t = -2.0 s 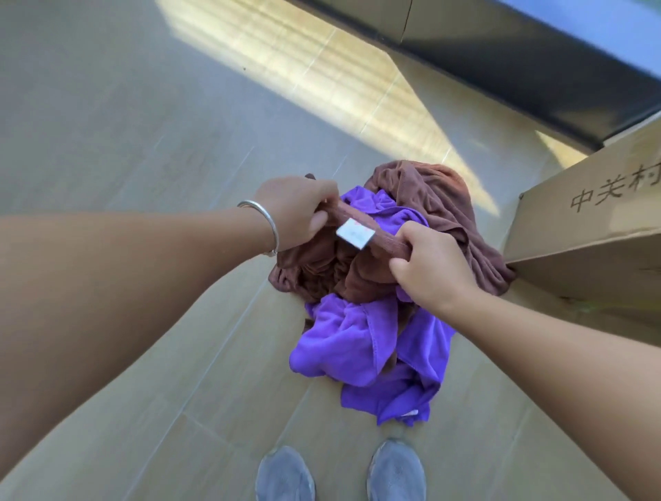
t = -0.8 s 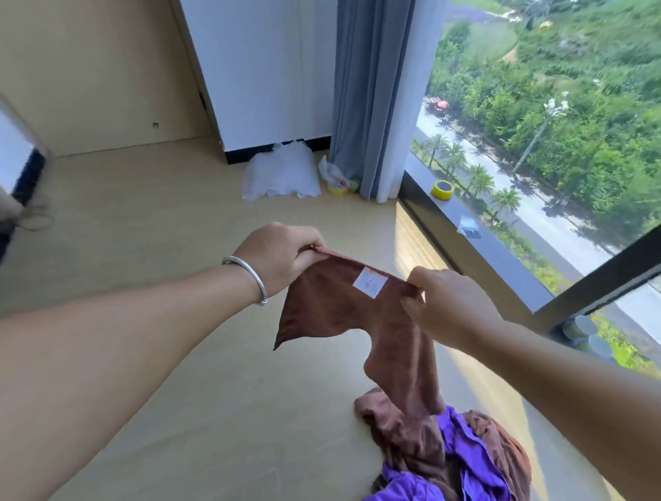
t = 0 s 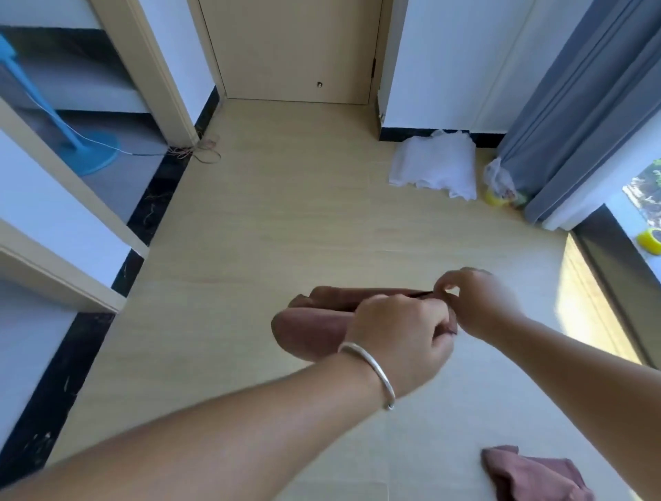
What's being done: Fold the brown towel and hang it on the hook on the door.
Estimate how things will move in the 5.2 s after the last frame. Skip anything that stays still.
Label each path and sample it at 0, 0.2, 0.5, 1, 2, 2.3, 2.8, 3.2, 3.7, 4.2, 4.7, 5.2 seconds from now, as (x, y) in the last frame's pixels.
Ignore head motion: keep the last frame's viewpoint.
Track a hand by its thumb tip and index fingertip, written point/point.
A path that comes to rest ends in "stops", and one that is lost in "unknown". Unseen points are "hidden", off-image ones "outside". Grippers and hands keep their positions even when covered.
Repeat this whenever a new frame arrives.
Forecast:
brown towel with white tag: (325, 322) (340, 357) (294, 369) (294, 369) (295, 395) (301, 424) (304, 403) (326, 295) (363, 161) (347, 298) (354, 428) (357, 438)
left hand: (455, 328)/(449, 327) (418, 410)/(415, 393) (315, 468)/(315, 450) (240, 449)/(250, 432) outside/(253, 478) outside (238, 461)/(243, 452) (274, 262)/(260, 259) (296, 77)/(286, 80) (274, 341)/(279, 339) (300, 499)/(304, 491) (304, 411)/(310, 407)
right hand: (448, 292)/(433, 291) (449, 352)/(437, 330) (407, 416)/(399, 384) (314, 460)/(317, 415) (331, 474)/(326, 478) outside (363, 430)/(355, 436) (421, 249)/(404, 250) (511, 93)/(487, 93) (441, 344)/(428, 343) outside/(418, 480) (423, 424)/(418, 423)

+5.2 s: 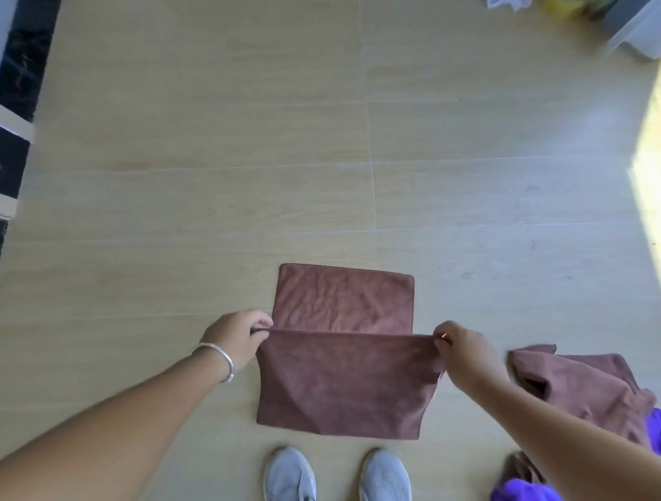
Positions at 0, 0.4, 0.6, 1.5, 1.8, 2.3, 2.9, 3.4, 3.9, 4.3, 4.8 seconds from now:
brown towel with white tag: (345, 362) (343, 337) (343, 337) (339, 343) (349, 359) hidden hidden hidden hidden hidden hidden
left hand: (264, 334)/(272, 328) (287, 331)/(284, 301) (291, 396)/(294, 358) (252, 382)/(270, 371) (240, 311)/(263, 303) unknown
right hand: (441, 339)/(433, 337) (409, 341)/(404, 318) (386, 402)/(383, 359) (431, 382)/(410, 371) (528, 309)/(477, 303) unknown

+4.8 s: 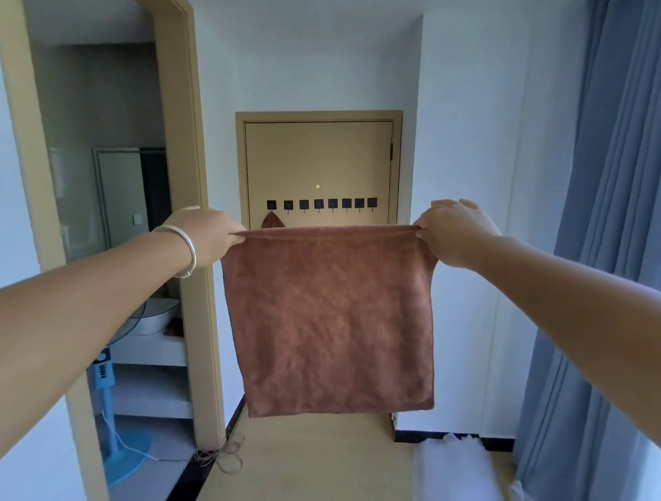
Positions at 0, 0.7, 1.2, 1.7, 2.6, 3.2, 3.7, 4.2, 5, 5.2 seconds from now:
brown towel with white tag: (334, 320) (320, 292) (314, 273) (288, 254) (292, 241) (290, 234) (283, 228) (284, 227) (285, 233) (286, 233)
left hand: (244, 225)/(225, 248) (265, 229)/(255, 239) (270, 224)/(262, 232) (253, 217)/(248, 223) (263, 213)/(260, 218) (267, 212)/(269, 216) (269, 214)/(273, 212) (275, 214)/(279, 208) (278, 231)/(283, 227) (278, 232)/(281, 231)
right hand: (425, 225)/(430, 240) (375, 231)/(377, 241) (357, 226)/(358, 234) (325, 215)/(327, 221) (317, 211)/(318, 216) (314, 212)/(311, 215) (307, 210)/(301, 211) (297, 211)/(293, 208) (292, 227)/(290, 219) (292, 231)/(290, 224)

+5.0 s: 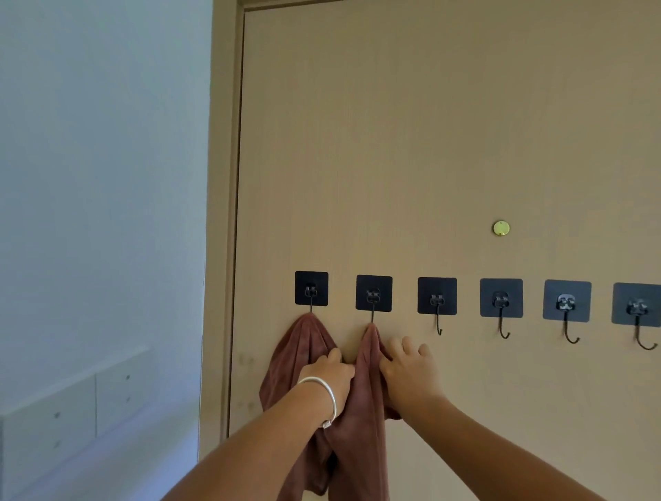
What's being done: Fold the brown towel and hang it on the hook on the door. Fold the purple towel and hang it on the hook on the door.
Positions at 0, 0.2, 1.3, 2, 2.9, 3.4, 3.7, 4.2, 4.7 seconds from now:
brown towel with white tag: (364, 418) (366, 417) (401, 382) hidden hidden hidden hidden hidden hidden
left hand: (332, 399)/(348, 375) (332, 405)/(342, 392) outside unknown
right hand: (386, 382)/(379, 344) (386, 400)/(377, 362) outside unknown

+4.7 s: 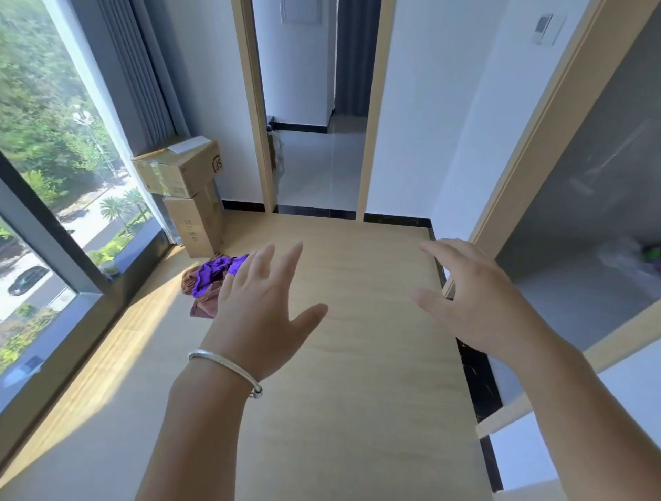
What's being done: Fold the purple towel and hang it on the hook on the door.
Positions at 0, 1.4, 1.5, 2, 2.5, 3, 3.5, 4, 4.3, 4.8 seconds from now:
left hand: (329, 298)/(297, 232) (425, 143)/(413, 113) (417, 133)/(406, 107) (367, 105)/(355, 86) (337, 99)/(324, 83) (309, 87)/(291, 75) (246, 119)/(225, 114) (221, 170)/(202, 172) (223, 198)/(207, 202) (242, 246)/(237, 254)
right hand: (414, 285)/(419, 239) (461, 142)/(465, 123) (453, 135)/(456, 117) (402, 104)/(407, 85) (367, 95)/(366, 80) (334, 85)/(325, 72) (268, 108)/(254, 99) (235, 153)/(217, 151) (226, 182)/(209, 184) (236, 237)/(223, 243)

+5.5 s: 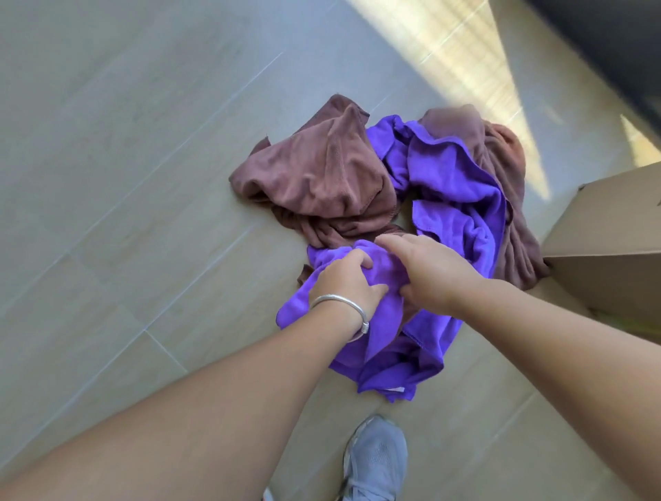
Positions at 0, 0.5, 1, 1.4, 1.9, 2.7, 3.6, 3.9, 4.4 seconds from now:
purple towel: (370, 294) (381, 262) hidden hidden hidden hidden outside outside outside
left hand: (385, 284)/(372, 269) (399, 283)/(383, 223) unknown
right hand: (406, 284)/(379, 241) (422, 195)/(388, 187) unknown

